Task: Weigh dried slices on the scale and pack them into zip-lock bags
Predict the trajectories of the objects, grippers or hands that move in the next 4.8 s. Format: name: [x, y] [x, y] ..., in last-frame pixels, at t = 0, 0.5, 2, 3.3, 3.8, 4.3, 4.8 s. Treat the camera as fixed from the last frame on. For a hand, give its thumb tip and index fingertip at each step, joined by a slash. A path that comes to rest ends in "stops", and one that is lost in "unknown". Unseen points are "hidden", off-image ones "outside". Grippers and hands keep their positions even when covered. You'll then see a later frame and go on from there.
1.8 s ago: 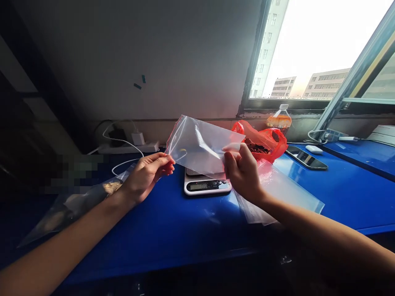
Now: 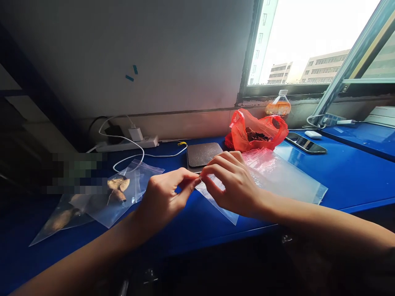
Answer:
clear zip-lock bag: [220, 200] [220, 203] [163, 184] [280, 184] hidden hidden hidden
clear zip-lock bag with dried slices: [118, 193] [118, 193] [118, 193] hidden [155, 178] [180, 179] [183, 183]
left hand: [201, 180]/[201, 182] [198, 183]/[199, 188] [122, 143]/[125, 161] unknown
right hand: [205, 177]/[204, 181] [205, 178]/[206, 184] [225, 148]/[225, 152] [266, 158]/[264, 150] [275, 138]/[272, 133] [215, 165]/[211, 167] [213, 174]/[209, 176]

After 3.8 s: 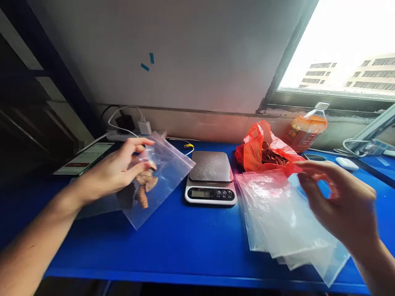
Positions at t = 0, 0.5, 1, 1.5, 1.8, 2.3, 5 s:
clear zip-lock bag with dried slices: [153, 181] [177, 192] [179, 199] [186, 208] [185, 212] [185, 220] hidden
left hand: [148, 162]/[149, 144] [173, 180]/[193, 171] [173, 185]/[199, 178] [184, 193]/[207, 189] [193, 199]/[209, 197] [198, 205]/[201, 208] [191, 175]/[197, 159]
right hand: [297, 175]/[295, 168] [216, 190]/[211, 191] [212, 199]/[207, 200] [210, 198]/[211, 193] [210, 201]/[217, 177] [207, 203]/[202, 203] unknown

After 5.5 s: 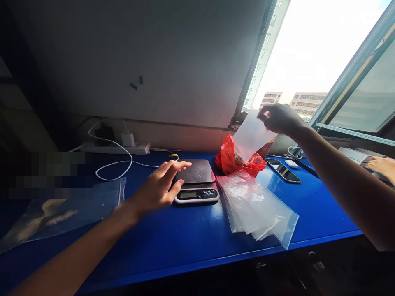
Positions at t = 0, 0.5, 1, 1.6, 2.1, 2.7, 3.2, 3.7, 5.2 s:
clear zip-lock bag with dried slices: [253, 136] [211, 155] [208, 164] [204, 226] [193, 215] [207, 245] [216, 241] [205, 241] [171, 174]
left hand: [181, 180]/[189, 168] [183, 171]/[189, 161] [180, 162]/[177, 171] [194, 193]/[190, 191] [171, 177]/[168, 181] [190, 191]/[191, 194] [192, 195]/[191, 198] [186, 189]/[185, 192] [138, 156]/[136, 172]
right hand: [262, 118]/[258, 119] [242, 147]/[236, 150] [236, 167]/[234, 164] [204, 185]/[204, 178] [208, 178]/[207, 178] [192, 193]/[193, 195] [195, 194]/[197, 200] [196, 191]/[197, 197] [210, 170]/[206, 162]

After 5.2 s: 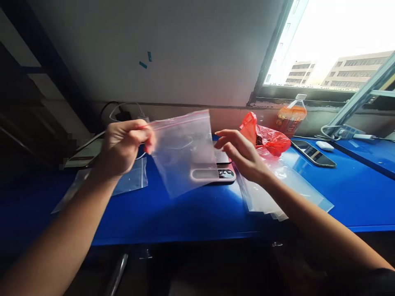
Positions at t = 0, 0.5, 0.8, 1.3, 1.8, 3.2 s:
clear zip-lock bag with dried slices: [184, 152] [313, 130] [283, 192] [283, 192] hidden hidden
clear zip-lock bag with long dried slices: [105, 183] [105, 183] [104, 187] [124, 179] [202, 170] [193, 176]
left hand: [150, 133]/[149, 149] [156, 163]/[137, 174] [156, 173]/[136, 179] [156, 166]/[148, 172] [204, 161]/[199, 173] [204, 174]/[193, 184]
right hand: [225, 147]/[220, 139] [337, 111]/[333, 109] [277, 166]/[277, 164] [284, 150]/[287, 147] [201, 176]/[205, 184] [208, 175]/[204, 168]

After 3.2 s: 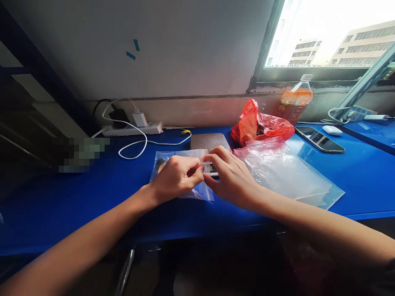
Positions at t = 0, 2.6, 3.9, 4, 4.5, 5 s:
clear zip-lock bag with long dried slices: [182, 174] [390, 117] [274, 77] [278, 71] [220, 101] [192, 121]
right hand: [207, 169]/[202, 162] [363, 138]/outside [291, 61]/[282, 63] [302, 49]/[292, 54] [246, 122]/[244, 123] [227, 129]/[223, 135]

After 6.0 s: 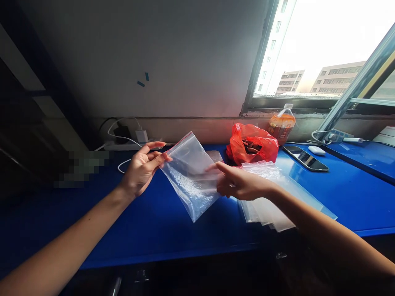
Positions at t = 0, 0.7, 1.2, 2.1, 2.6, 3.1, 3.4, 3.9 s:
clear zip-lock bag with long dried slices: [191, 174] [214, 214] [217, 233] [228, 240] [211, 221] [196, 185] [187, 165] hidden
left hand: [170, 156]/[165, 146] [191, 174]/[189, 180] [202, 182]/[203, 184] [203, 190]/[205, 193] [188, 173]/[189, 181] unknown
right hand: [221, 195]/[207, 174] [218, 171]/[216, 167] [209, 180]/[207, 180] [208, 188]/[210, 190] [216, 176]/[216, 177] [242, 151]/[242, 155] [216, 159]/[215, 146] unknown

